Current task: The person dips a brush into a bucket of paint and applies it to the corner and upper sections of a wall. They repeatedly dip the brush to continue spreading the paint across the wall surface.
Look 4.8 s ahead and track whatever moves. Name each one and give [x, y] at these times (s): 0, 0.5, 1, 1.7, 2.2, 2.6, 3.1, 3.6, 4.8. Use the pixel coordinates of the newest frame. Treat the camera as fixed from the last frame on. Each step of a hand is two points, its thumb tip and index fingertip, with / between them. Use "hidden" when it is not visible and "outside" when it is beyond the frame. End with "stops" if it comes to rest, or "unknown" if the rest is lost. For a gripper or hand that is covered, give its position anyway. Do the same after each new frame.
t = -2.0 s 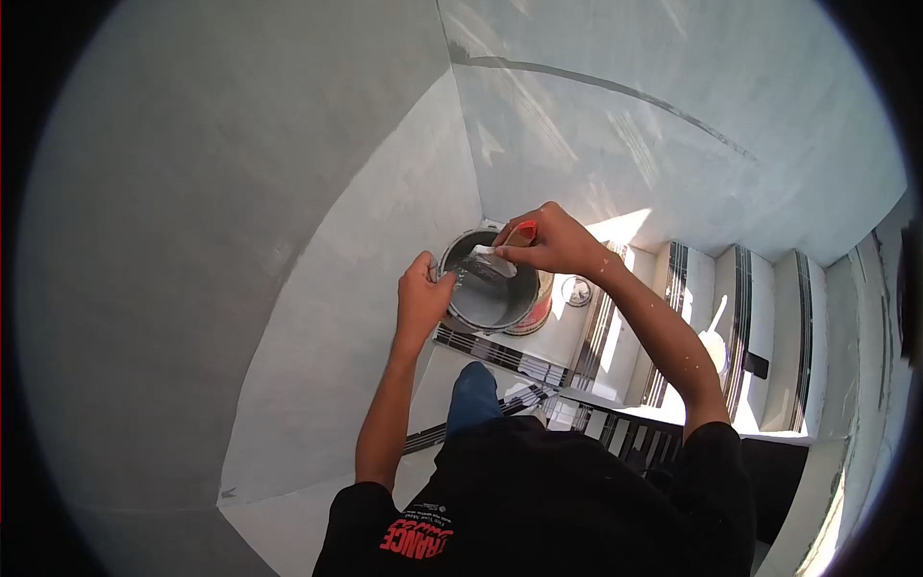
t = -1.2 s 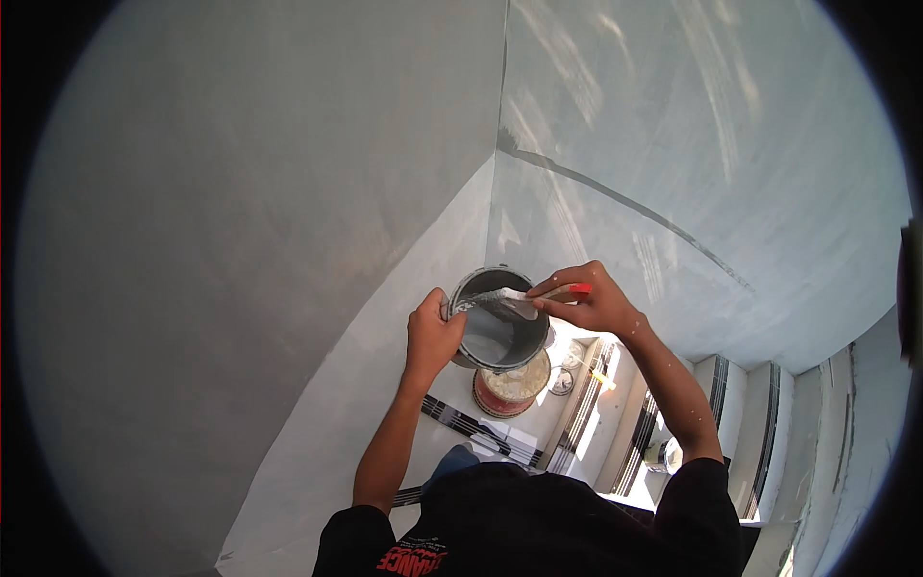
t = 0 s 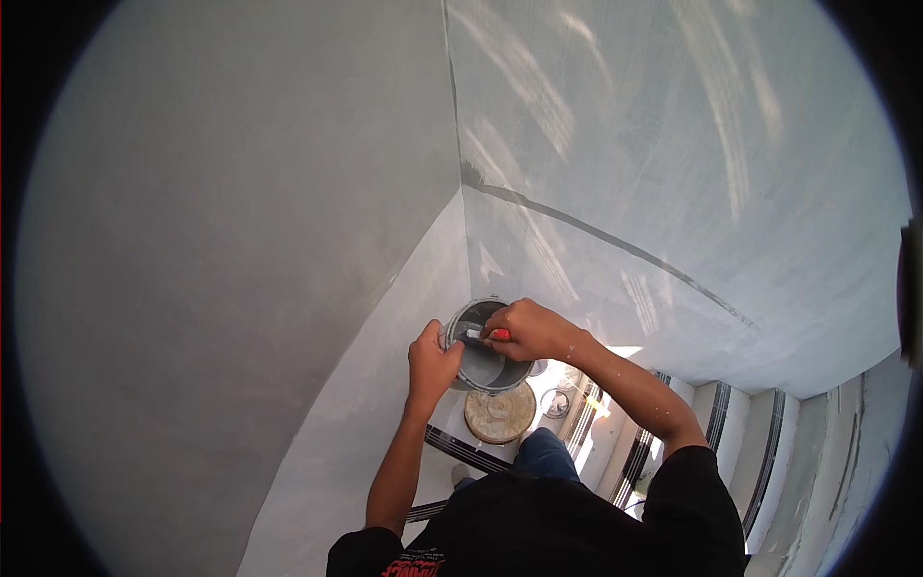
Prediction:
small gray paint bucket: [490, 345] [494, 310] [474, 306] [465, 314] [464, 310] [511, 286] [546, 287] [517, 219] outside
paintbrush with red-tipped handle: [482, 335] [489, 294] [456, 291] [455, 299] [470, 288] [542, 267] [563, 251] [529, 190] outside
left hand: [456, 340]/[442, 343] [456, 315]/[442, 326] [434, 308]/[417, 321] [429, 312]/[414, 328] [421, 313]/[406, 327] [467, 289]/[454, 298] [496, 289]/[480, 299] [478, 220]/[464, 222] outside
right hand: [495, 345]/[488, 336] [510, 305]/[500, 299] [475, 298]/[466, 292] [473, 303]/[463, 301] [482, 286]/[471, 283] [558, 270]/[544, 266] [578, 253]/[568, 248] [540, 189]/[530, 186] outside

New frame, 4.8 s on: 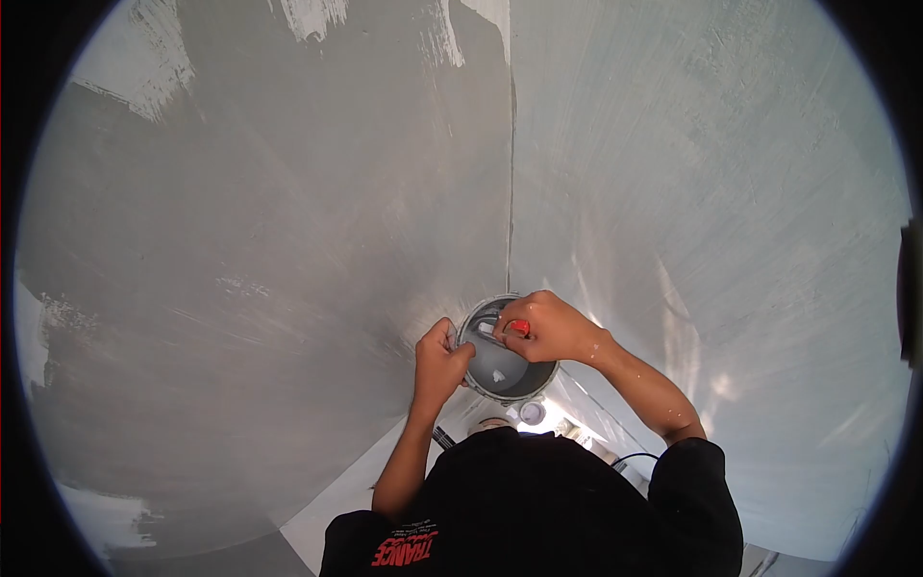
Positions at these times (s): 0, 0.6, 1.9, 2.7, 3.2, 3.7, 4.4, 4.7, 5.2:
small gray paint bucket: [508, 351] [489, 347] [487, 368] [487, 371] [482, 362] [485, 367] [487, 357] stops
paintbrush with red-tipped handle: [496, 330] [489, 351] [483, 371] [487, 370] [493, 379] [487, 368] [533, 320] [538, 268] outside
left hand: [468, 345]/[453, 350] [460, 345]/[446, 348] [457, 361]/[443, 371] [459, 364]/[444, 376] [453, 356]/[438, 367] stops
right hand: [511, 342]/[503, 338] [495, 347]/[489, 349] [487, 365]/[482, 365] [491, 361]/[488, 365] [503, 385]/[496, 378] [490, 363]/[487, 360] [556, 301]/[552, 301] [577, 251]/[566, 249] outside

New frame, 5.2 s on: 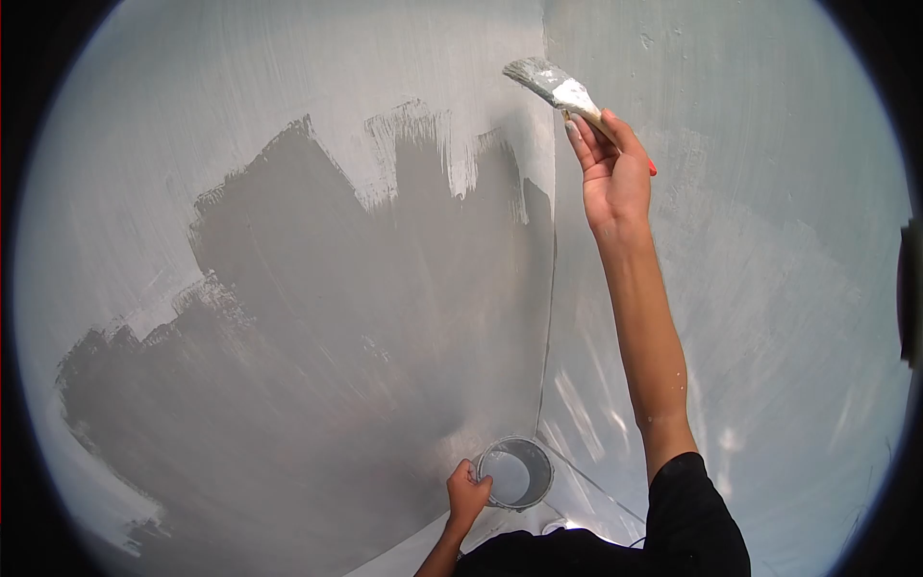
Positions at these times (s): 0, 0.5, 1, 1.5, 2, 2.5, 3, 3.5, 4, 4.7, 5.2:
small gray paint bucket: [513, 473] [512, 474] [511, 477] [501, 477] [496, 477] [493, 480] [495, 482] stops
paintbrush with red-tipped handle: [575, 102] [558, 132] [539, 4] outside outside outside [552, 46] [554, 149] [553, 146] [552, 268] [552, 143]
left hand: [486, 477]/[474, 481] [487, 478]/[475, 481] [484, 478]/[472, 475] [473, 481]/[458, 470] [470, 480]/[453, 471] [466, 483]/[451, 471] [465, 489]/[450, 477] stops
right hand: [609, 115]/[599, 114] [584, 136]/[580, 139] [560, 10]/[557, 20] outside outside outside/[561, 7] [572, 51]/[572, 57] [577, 157]/[574, 164] [572, 154]/[570, 159] [572, 277]/[571, 276] [564, 165]/[565, 143]

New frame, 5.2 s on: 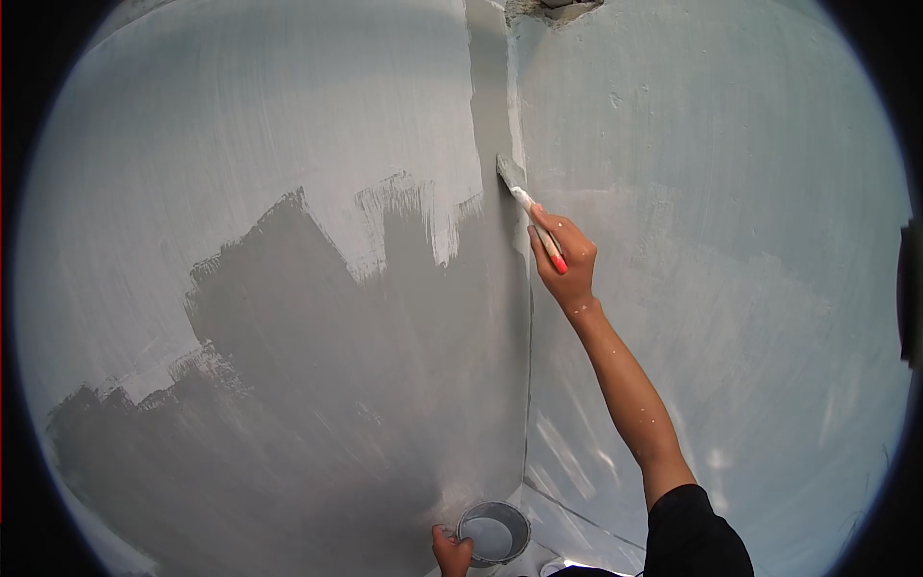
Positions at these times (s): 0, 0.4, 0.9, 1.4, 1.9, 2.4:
paintbrush with red-tipped handle: [528, 208] [554, 297] [538, 301] [561, 247] [528, 375] [514, 197]
right hand: [540, 227]/[540, 207] [562, 311]/[560, 294] [544, 322]/[540, 311] [566, 269]/[564, 255] [548, 399]/[532, 393] [538, 204]/[520, 198]

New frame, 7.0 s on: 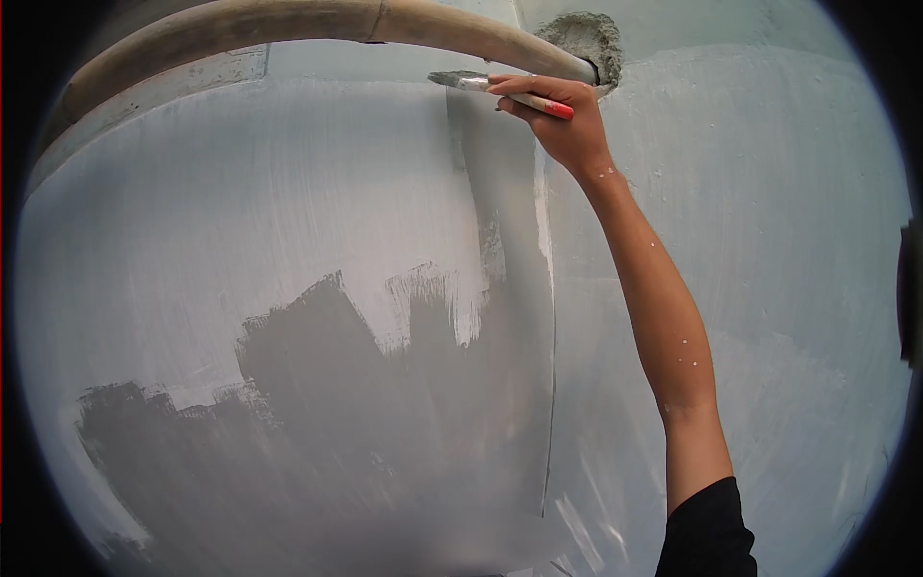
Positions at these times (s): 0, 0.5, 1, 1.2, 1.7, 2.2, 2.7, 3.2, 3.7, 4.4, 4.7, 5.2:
paintbrush with red-tipped handle: hidden hidden [524, 370] [548, 332] [536, 360] [530, 304] [521, 290] [558, 355] [567, 366] [536, 468] [542, 377] [539, 467]

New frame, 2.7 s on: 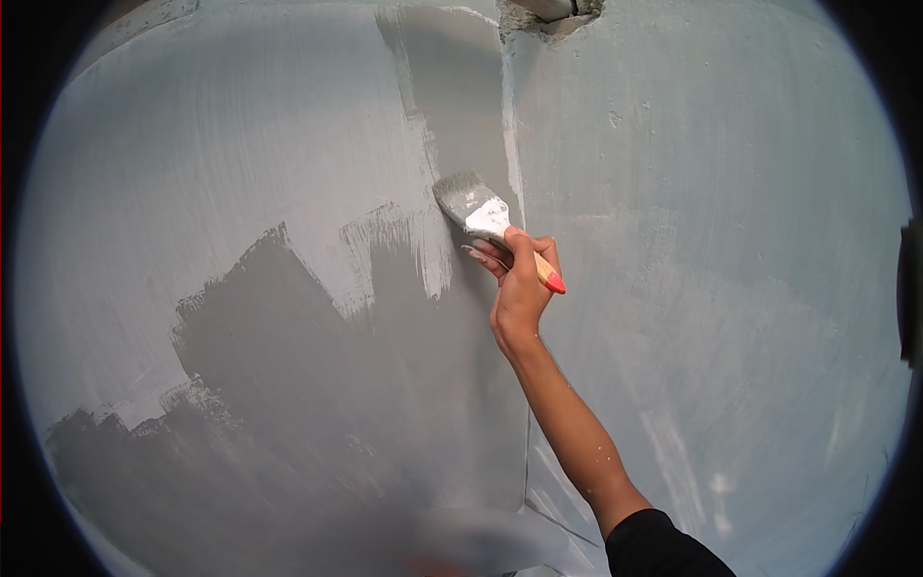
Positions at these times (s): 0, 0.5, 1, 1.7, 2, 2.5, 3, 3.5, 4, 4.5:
small gray paint bucket: [487, 548] [491, 555] [492, 558] [490, 562] [489, 565] [482, 565] [484, 570] [486, 563] [491, 562] [487, 568]
paintbrush with red-tipped handle: [498, 229] [539, 301] [552, 313] [522, 424] [525, 327] [525, 422] [572, 245] [521, 98] [526, 70] [521, 69]
left hand: [447, 566]/[445, 560] [460, 564]/[446, 552] [464, 567]/[449, 554] [462, 569]/[449, 557] [461, 573]/[448, 560] stops
right hand: [513, 229]/[517, 242] [554, 300]/[557, 308] [569, 323]/[570, 330] [530, 419]/[534, 423] [534, 318]/[535, 320] [536, 426]/[537, 430] [572, 253]/[581, 224] [512, 97]/[513, 90] [521, 60]/[519, 65] [523, 59]/[521, 62]

